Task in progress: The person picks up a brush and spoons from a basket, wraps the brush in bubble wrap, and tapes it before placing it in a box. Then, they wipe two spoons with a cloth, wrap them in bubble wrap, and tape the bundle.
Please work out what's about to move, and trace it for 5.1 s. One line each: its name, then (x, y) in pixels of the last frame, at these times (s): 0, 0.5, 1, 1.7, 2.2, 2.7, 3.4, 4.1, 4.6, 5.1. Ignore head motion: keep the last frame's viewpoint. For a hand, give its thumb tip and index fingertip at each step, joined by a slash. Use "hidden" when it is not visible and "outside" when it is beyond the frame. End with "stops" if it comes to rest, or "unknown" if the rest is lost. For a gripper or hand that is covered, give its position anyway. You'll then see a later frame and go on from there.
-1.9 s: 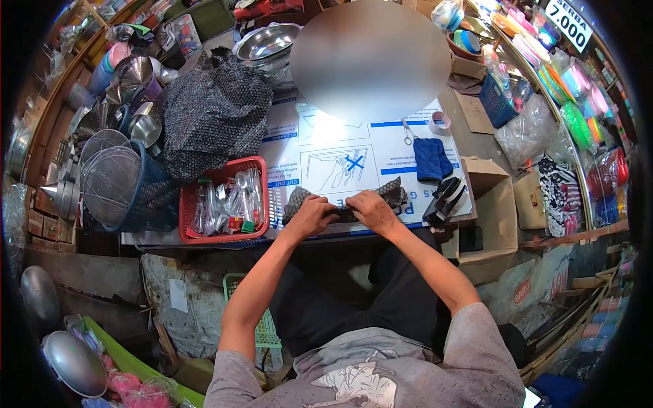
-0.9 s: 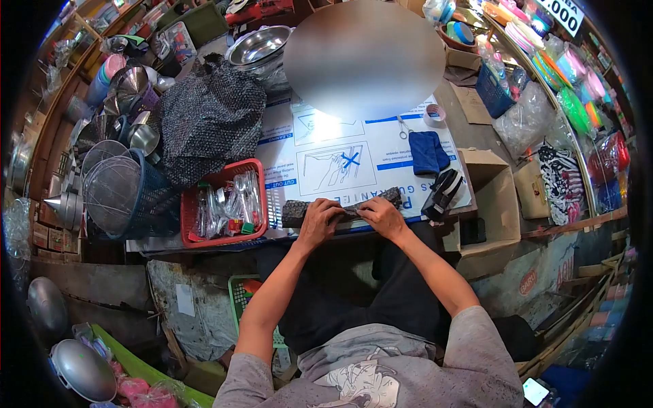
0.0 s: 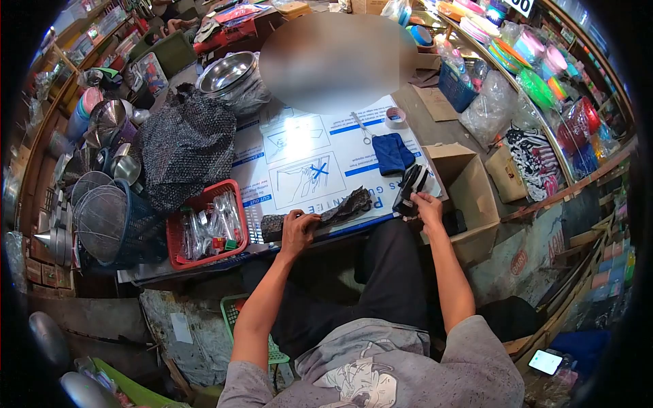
black bubble-wrapped bundle: (318, 218) (319, 219) (319, 219) (317, 220) (317, 220) (316, 218) (317, 210) (318, 216) (321, 206) (303, 205)
left hand: (315, 224)/(318, 220) (315, 224)/(318, 219) (316, 226)/(321, 219) (311, 230)/(320, 221) (313, 228)/(319, 218) (312, 219)/(318, 211) (317, 218)/(315, 206) (322, 258)/(322, 245) (322, 248)/(322, 240) (305, 239)/(307, 236)
right hand: (411, 195)/(414, 195) (401, 214)/(404, 214) (400, 209)/(402, 209) (325, 215)/(327, 221) (323, 220)/(327, 225) (321, 222)/(333, 220) (330, 215)/(336, 201) (340, 258)/(330, 241) (331, 244)/(332, 235) (317, 243)/(318, 234)

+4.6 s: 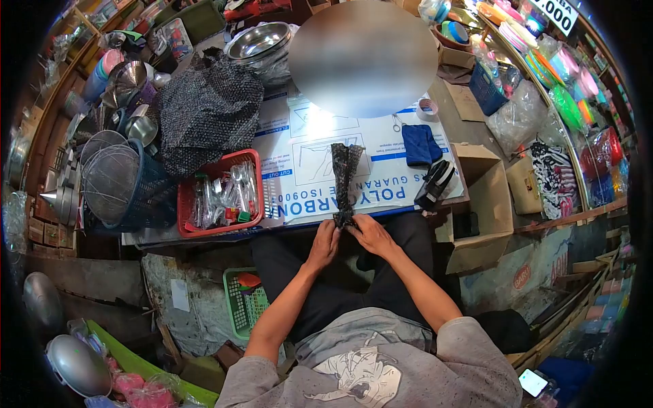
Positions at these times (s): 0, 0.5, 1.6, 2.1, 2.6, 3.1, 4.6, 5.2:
black bubble-wrapped bundle: (345, 188) (326, 184) (320, 186) (311, 193) (312, 194) (307, 185) (313, 184) (316, 182)
left hand: (340, 232)/(341, 224) (323, 220)/(325, 217) (328, 223)/(331, 224) (322, 208)/(326, 215) (320, 220)/(327, 227) (317, 219)/(316, 216) (336, 219)/(324, 217) (329, 224)/(320, 216)
right hand: (350, 229)/(352, 220) (336, 226)/(338, 217) (334, 223)/(336, 218) (328, 229)/(328, 225) (334, 225)/(335, 217) (325, 217)/(329, 213) (436, 183)/(441, 186) (325, 219)/(330, 213)

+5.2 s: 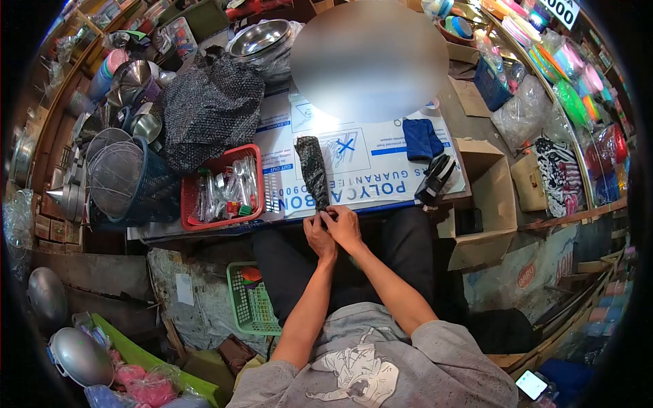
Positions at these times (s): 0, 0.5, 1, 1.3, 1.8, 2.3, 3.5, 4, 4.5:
right hand: (324, 213)/(329, 207) (324, 211)/(325, 205) (328, 204)/(331, 203) (416, 182)/(418, 180) (433, 189)/(437, 190) (427, 200)/(429, 204) (321, 205)/(328, 196) (320, 204)/(328, 193) (320, 206)/(327, 184)

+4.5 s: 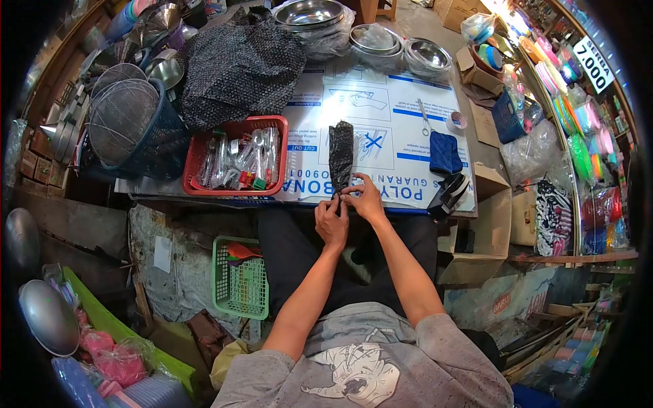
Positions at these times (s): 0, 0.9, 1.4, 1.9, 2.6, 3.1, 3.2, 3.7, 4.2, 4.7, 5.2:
black bubble-wrapped bundle: (341, 160) (340, 160) (342, 164) (354, 216) (369, 230) (356, 205) (354, 198) (355, 176) (354, 182) (354, 193) (355, 193)
left hand: (343, 202)/(337, 195) (343, 201)/(336, 195) (342, 204)/(334, 196) (348, 195)/(346, 182) (365, 208)/(363, 195) (359, 180)/(359, 170) (356, 173)/(355, 164) (353, 187)/(345, 169) (352, 188)/(350, 168) (349, 178)/(348, 171) (348, 181)/(353, 169)
right hand: (343, 196)/(353, 176) (342, 187)/(354, 168) (342, 161)/(352, 153) (358, 201)/(357, 190) (375, 204)/(381, 191) (364, 176)/(361, 175) (361, 169)/(358, 168) (362, 157)/(364, 150) (366, 181)/(358, 167) (363, 196)/(358, 175) (367, 207)/(357, 187)

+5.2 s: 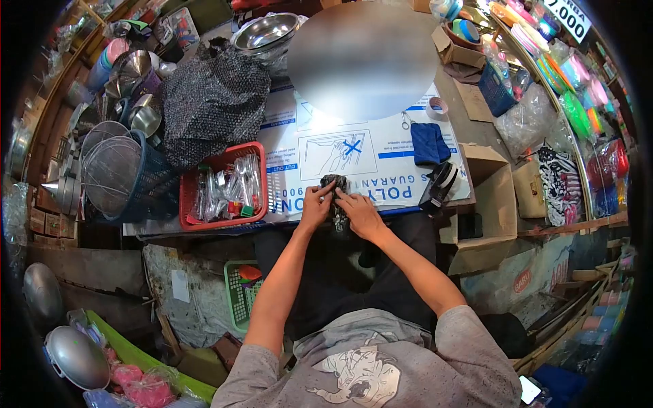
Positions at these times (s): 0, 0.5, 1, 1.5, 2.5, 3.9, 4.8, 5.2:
right hand: (352, 216)/(338, 198) (399, 206)/(400, 192) (443, 191)/(447, 191) (441, 196)/(442, 195) (433, 214)/(431, 214) (334, 190)/(337, 198) (334, 198)/(350, 194) (338, 202)/(352, 200)

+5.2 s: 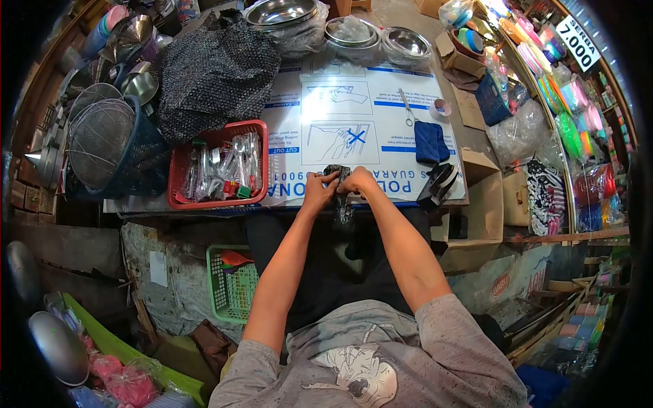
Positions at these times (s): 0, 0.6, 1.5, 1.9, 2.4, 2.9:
black bubble-wrapped bundle: (341, 197) (341, 195) (376, 222) (446, 233) (486, 236) (452, 209)
left hand: (339, 182)/(337, 172) (333, 185)/(334, 176) (363, 192)/(372, 201) (444, 204)/(436, 211) (482, 220)/(482, 215) (470, 208)/(477, 202)
right hand: (340, 190)/(355, 189) (337, 198)/(350, 191) (379, 246)/(377, 227) (437, 256)/(465, 226) (482, 240)/(494, 235) (451, 212)/(454, 211)

